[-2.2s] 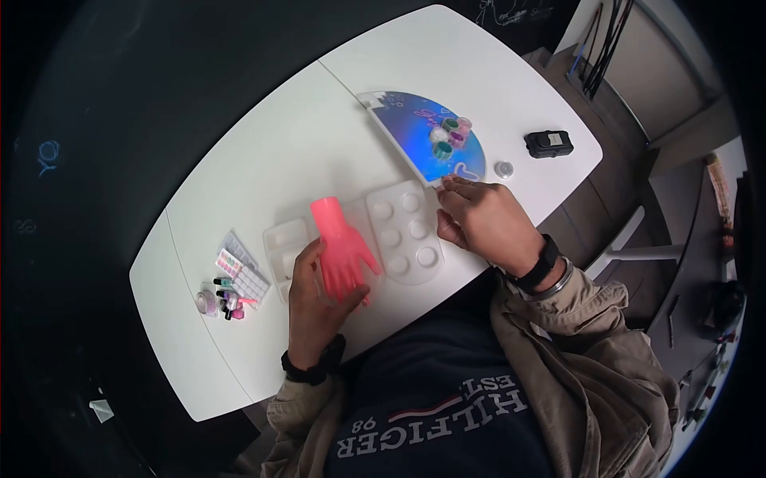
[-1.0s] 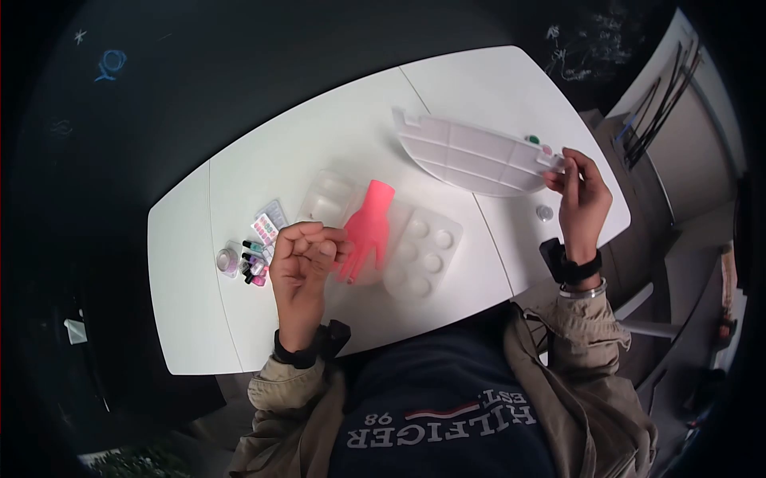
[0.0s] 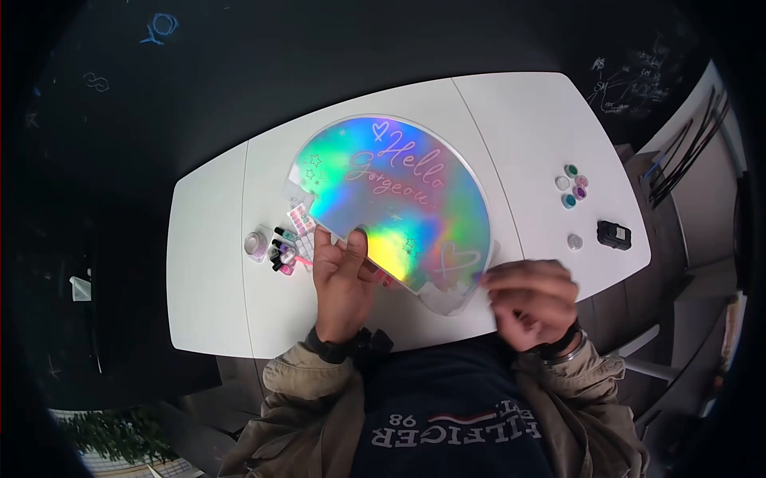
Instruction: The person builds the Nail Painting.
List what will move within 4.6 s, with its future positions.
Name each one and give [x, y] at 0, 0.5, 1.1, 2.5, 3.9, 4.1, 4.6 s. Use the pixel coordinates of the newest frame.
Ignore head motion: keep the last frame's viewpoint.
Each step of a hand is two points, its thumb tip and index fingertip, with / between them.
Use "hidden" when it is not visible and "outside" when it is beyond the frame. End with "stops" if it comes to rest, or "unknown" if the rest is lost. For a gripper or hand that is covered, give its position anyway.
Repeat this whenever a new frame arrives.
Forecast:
holographic semicircular panel: [397, 206] [433, 228] [460, 173] hidden [431, 175] [422, 168] [422, 168]
left hand: [354, 233]/[354, 206] [403, 247]/[390, 217] [362, 257]/[353, 237] [385, 252]/[385, 248] [410, 274]/[410, 267] [402, 272]/[404, 265] [300, 253]/[303, 254]
right hand: [497, 299]/[499, 301] [484, 245]/[494, 209] [496, 193]/[500, 171] [471, 219]/[464, 199] [499, 187]/[500, 172] [515, 191]/[514, 168] [580, 213]/[582, 194]

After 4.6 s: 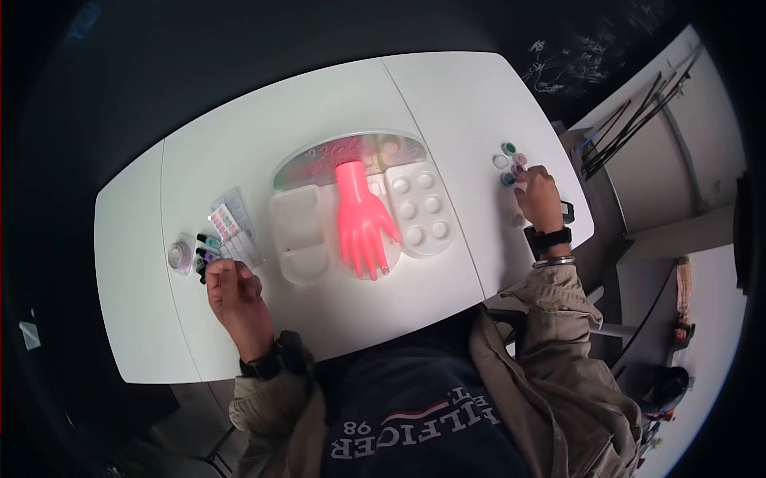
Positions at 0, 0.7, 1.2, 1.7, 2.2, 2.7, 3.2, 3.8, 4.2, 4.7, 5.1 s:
purple glitter pot: [519, 171] [520, 174] [406, 185] stops
pink glitter pot: [521, 159] [521, 159] [521, 159] [521, 159] [521, 159] [524, 160] [527, 172] [440, 178] [430, 181] stops
left hand: [225, 264]/[229, 265] [235, 264]/[242, 275] [237, 263]/[245, 275] [240, 261]/[246, 272] [238, 262]/[244, 272] [234, 268]/[240, 279] [235, 272]/[239, 276] stops
right hand: [519, 191]/[520, 171] [514, 177]/[518, 173] [407, 193]/[407, 182] [406, 191]/[407, 188] [452, 189]/[452, 178] [528, 170]/[522, 156] [521, 174]/[523, 170] [441, 187]/[440, 167] [432, 188]/[431, 175] [431, 191]/[431, 178] [483, 178]/[492, 160]

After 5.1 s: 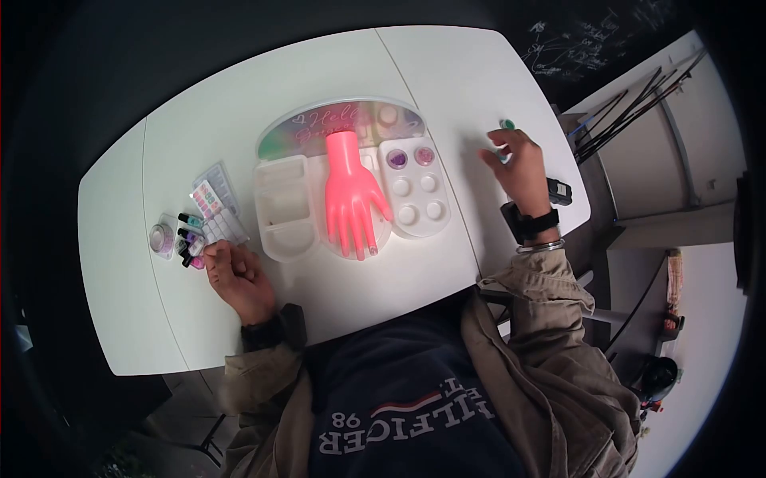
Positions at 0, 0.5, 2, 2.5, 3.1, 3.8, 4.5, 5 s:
teal glitter pot: [503, 155] [503, 156] [402, 185] stops
green glitter pot: [507, 124] [507, 124] [507, 124] [507, 124] [507, 124] [518, 137] [435, 182] [433, 182]
right hand: [483, 154]/[492, 136] [495, 160]/[503, 154] [411, 196]/[404, 186] [422, 199]/[411, 184] [517, 140]/[512, 118] [512, 139]/[514, 131] [434, 195]/[431, 175] [433, 194]/[429, 177]

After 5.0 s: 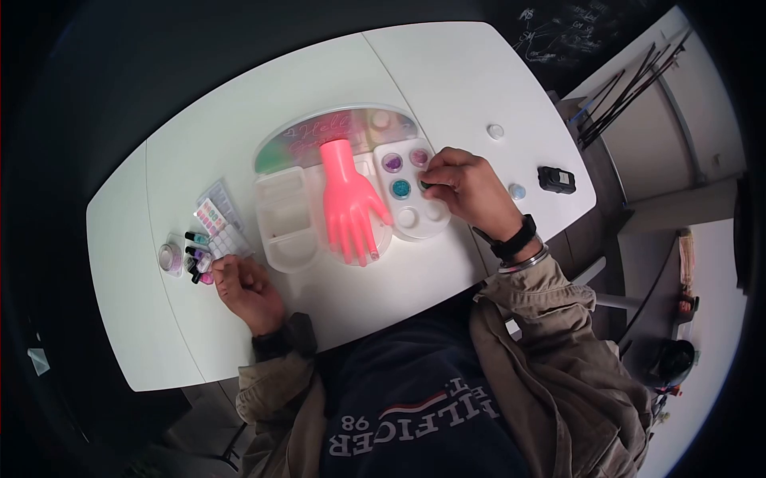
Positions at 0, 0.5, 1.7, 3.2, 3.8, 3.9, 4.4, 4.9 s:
silver glitter pot: [517, 191] hidden [408, 218] stops
white glitter pot: [496, 131] [496, 131] [496, 131] [495, 131] [434, 205] [435, 210] [438, 210] hidden
left hand: [225, 257]/[231, 269] [225, 259]/[232, 270] [226, 260]/[230, 264] [225, 258]/[232, 270] [226, 259]/[231, 266] [226, 260]/[231, 267] [240, 252]/[245, 259] [244, 248]/[250, 255]
right hand: [429, 194]/[423, 178] [503, 183]/[506, 164] [414, 232]/[416, 218] [500, 142]/[491, 122] [445, 214]/[434, 196] [442, 222]/[432, 205] [454, 218]/[438, 209] [450, 213]/[435, 208]

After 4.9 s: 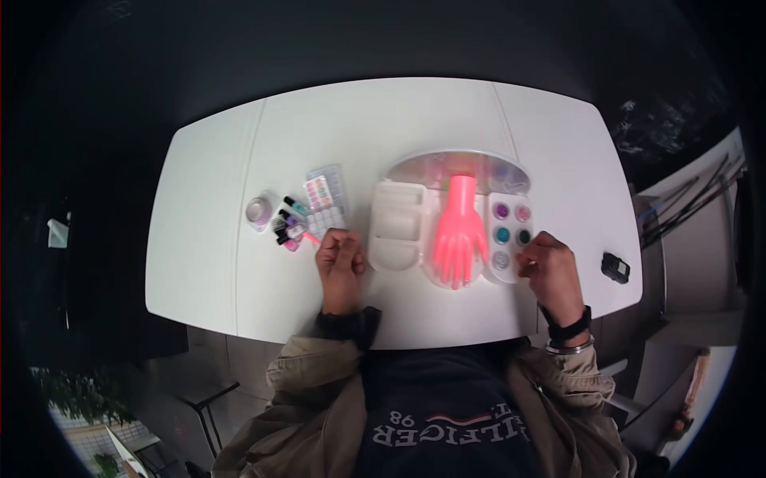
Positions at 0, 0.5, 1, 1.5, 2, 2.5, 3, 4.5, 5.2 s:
clear false nail case: [332, 180] [332, 180] [332, 180] [331, 184] [341, 168] [385, 174] [396, 185] stops
colorful nail sticker sheet: [318, 192] [318, 192] [318, 192] hidden hidden hidden hidden [381, 186] [409, 191]
left hand: [351, 233]/[352, 242] [318, 238]/[321, 247] [292, 200]/[290, 197] [331, 187]/[312, 169] [354, 179]/[332, 142] [409, 181]/[365, 151] [396, 193]/[385, 160] [364, 174]/[371, 172] [398, 181]/[398, 178]
right hand: [531, 268]/[521, 260] [528, 269]/[525, 259] [540, 260]/[546, 258] [526, 298]/[537, 301] [532, 304]/[542, 308] [534, 306]/[545, 312] stops

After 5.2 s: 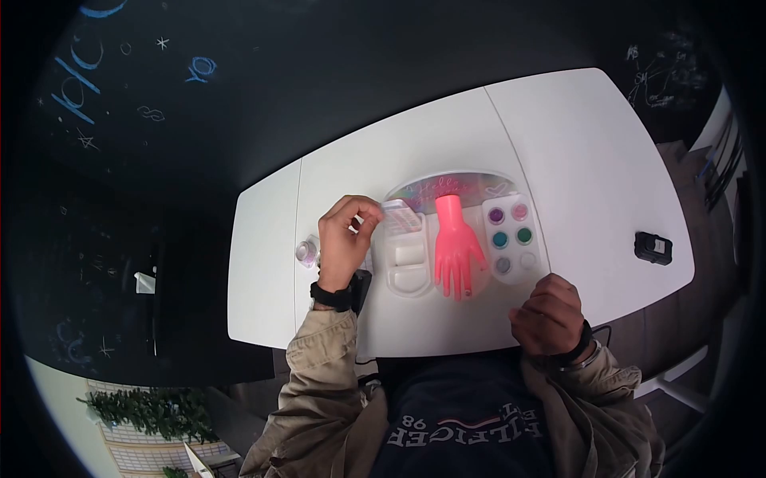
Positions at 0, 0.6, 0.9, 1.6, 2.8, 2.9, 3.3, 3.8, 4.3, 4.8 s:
white nail adhesive tab sheet: [360, 259] [362, 259] [364, 259] [367, 234] [406, 224] [405, 225] stops
small pink nail stick: hidden hidden hidden [360, 241] hidden hidden [381, 232] stops
left hand: [380, 213]/[377, 211] [371, 269]/[363, 244] [372, 272]/[362, 239] [353, 233]/[349, 224] [391, 230]/[395, 220] [389, 231]/[391, 221] [307, 247]/[305, 238] [305, 265]/[289, 248] [310, 259]/[298, 243] [308, 249]/[290, 230]
right hand: [515, 312]/[518, 316] [513, 312]/[514, 315] [513, 314]/[510, 315] [514, 313]/[513, 315] [515, 310]/[515, 312] [516, 312]/[514, 312] [511, 316]/[511, 318] [497, 311]/[496, 318] [489, 325]/[481, 329] [513, 343]/[510, 347]

